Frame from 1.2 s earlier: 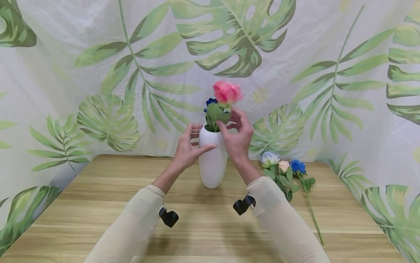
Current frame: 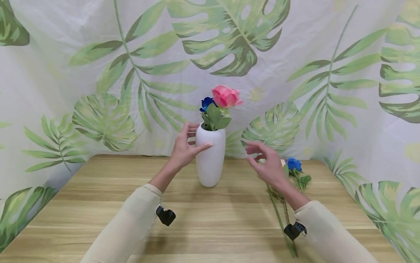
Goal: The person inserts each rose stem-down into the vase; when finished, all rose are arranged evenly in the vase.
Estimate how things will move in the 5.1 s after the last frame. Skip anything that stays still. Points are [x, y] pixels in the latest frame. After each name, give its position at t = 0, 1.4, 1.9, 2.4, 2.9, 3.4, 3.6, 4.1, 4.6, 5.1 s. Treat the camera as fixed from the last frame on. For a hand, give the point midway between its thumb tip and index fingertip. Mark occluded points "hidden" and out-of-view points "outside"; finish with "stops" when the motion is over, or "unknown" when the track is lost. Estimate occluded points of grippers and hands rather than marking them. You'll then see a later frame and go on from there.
pale blue-white rose: [267, 158] [267, 158] [264, 158] [261, 156] [260, 155] [254, 154] [251, 152] [244, 136] [239, 116] [251, 104]
right hand: [238, 150] [261, 201] [259, 202] [257, 191] [249, 194] [248, 190] [247, 189] [244, 185] [244, 180] [243, 176]

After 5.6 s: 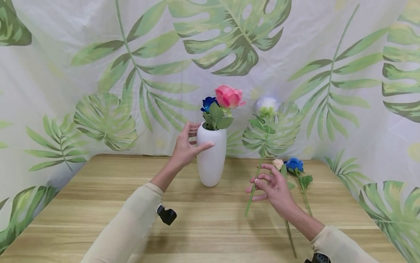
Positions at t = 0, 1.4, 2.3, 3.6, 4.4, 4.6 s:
pale blue-white rose: [267, 108] [308, 89] [317, 78] [342, 88] [338, 61] [328, 49]
right hand: [247, 172] [245, 157] [239, 136] [242, 116] [230, 110] [226, 109]

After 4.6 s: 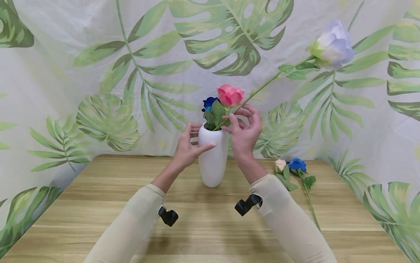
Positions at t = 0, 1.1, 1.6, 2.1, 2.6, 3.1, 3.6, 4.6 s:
pale blue-white rose: [331, 47] [285, 67] [280, 62] [274, 58] [252, 45] [259, 53] [254, 46] [241, 54]
right hand: [227, 110] [217, 104] [220, 100] [219, 103] [220, 104] [218, 107] [220, 103] [221, 104]

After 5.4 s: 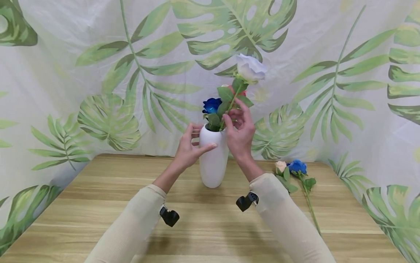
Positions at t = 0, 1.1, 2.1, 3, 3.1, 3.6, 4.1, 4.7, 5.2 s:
pale blue-white rose: [250, 69] [235, 74] [228, 74] [230, 82] [230, 81] [218, 81] [217, 84] [215, 95] [215, 95]
right hand: [220, 107] [215, 111] [215, 108] [216, 113] [216, 113] [213, 115] [214, 117] [219, 125] [238, 144]

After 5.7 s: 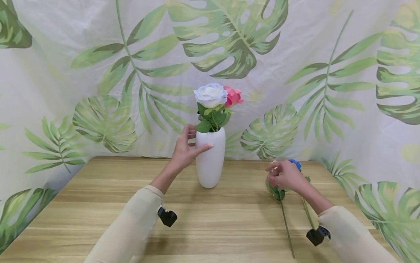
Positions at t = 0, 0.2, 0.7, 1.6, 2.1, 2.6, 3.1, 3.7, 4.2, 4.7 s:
peach rosebud: [274, 164] [274, 164] [274, 164] [273, 164] [249, 163] [247, 147] [240, 143] [247, 132] [266, 114] [263, 118]
right hand: [257, 175] [263, 185] [271, 201] [271, 201] [265, 198] [263, 189] [257, 181] [254, 183] [251, 174] [251, 169]

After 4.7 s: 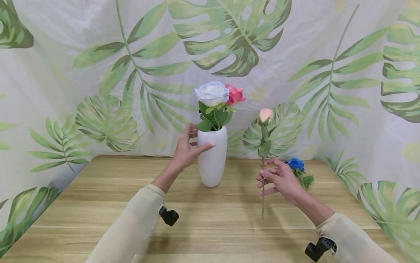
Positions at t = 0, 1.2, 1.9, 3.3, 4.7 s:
peach rosebud: [265, 117] [283, 111] [313, 82] [302, 66] [305, 56]
right hand: [253, 168] [250, 164] [255, 141] [243, 125] [243, 106]

